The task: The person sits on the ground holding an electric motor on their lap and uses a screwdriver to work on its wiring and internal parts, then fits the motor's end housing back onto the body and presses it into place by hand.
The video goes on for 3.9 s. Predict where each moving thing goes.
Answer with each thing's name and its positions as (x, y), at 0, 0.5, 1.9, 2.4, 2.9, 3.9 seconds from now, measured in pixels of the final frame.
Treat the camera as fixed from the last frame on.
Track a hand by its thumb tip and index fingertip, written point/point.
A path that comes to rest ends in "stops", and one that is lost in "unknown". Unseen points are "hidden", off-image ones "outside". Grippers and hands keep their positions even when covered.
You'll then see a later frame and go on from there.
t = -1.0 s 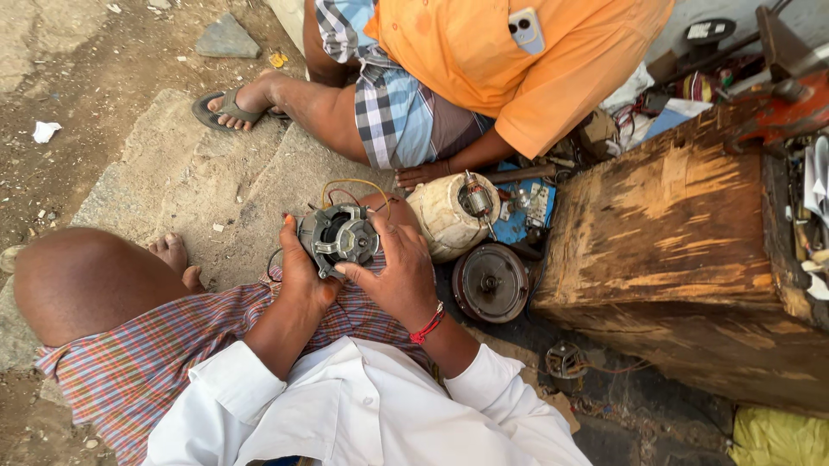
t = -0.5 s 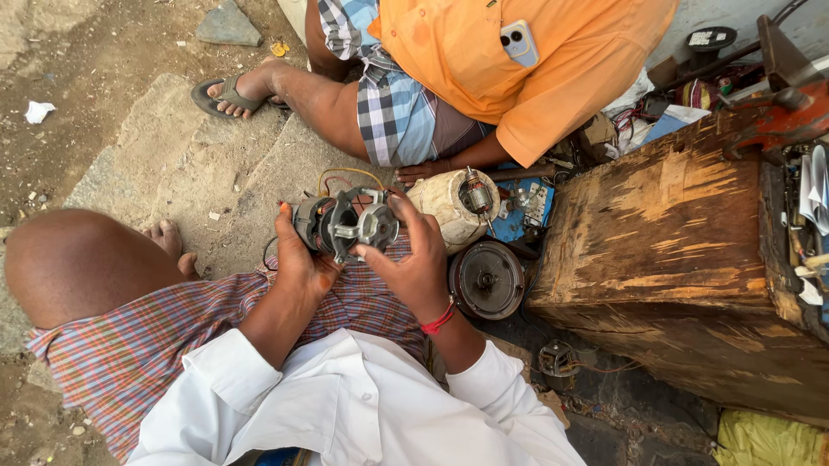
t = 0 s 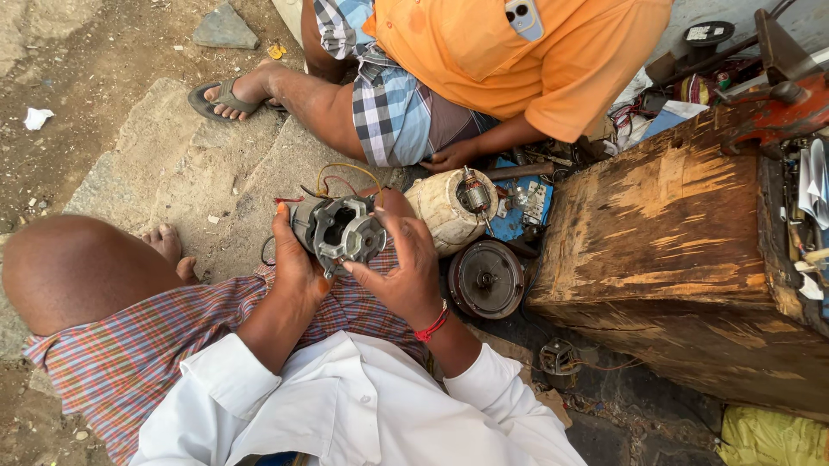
electric motor body with loose wires: (319, 224) (317, 226) (317, 225) (312, 224) (317, 227) (301, 218)
grey metal motor end housing: (354, 236) (348, 242) (342, 244) (329, 253) (309, 277) (296, 251)
right hand: (347, 266)/(379, 211) (341, 272)/(375, 214) (339, 272)/(361, 218) (323, 294)/(351, 231) (306, 320)/(328, 286) (352, 266)/(354, 244)

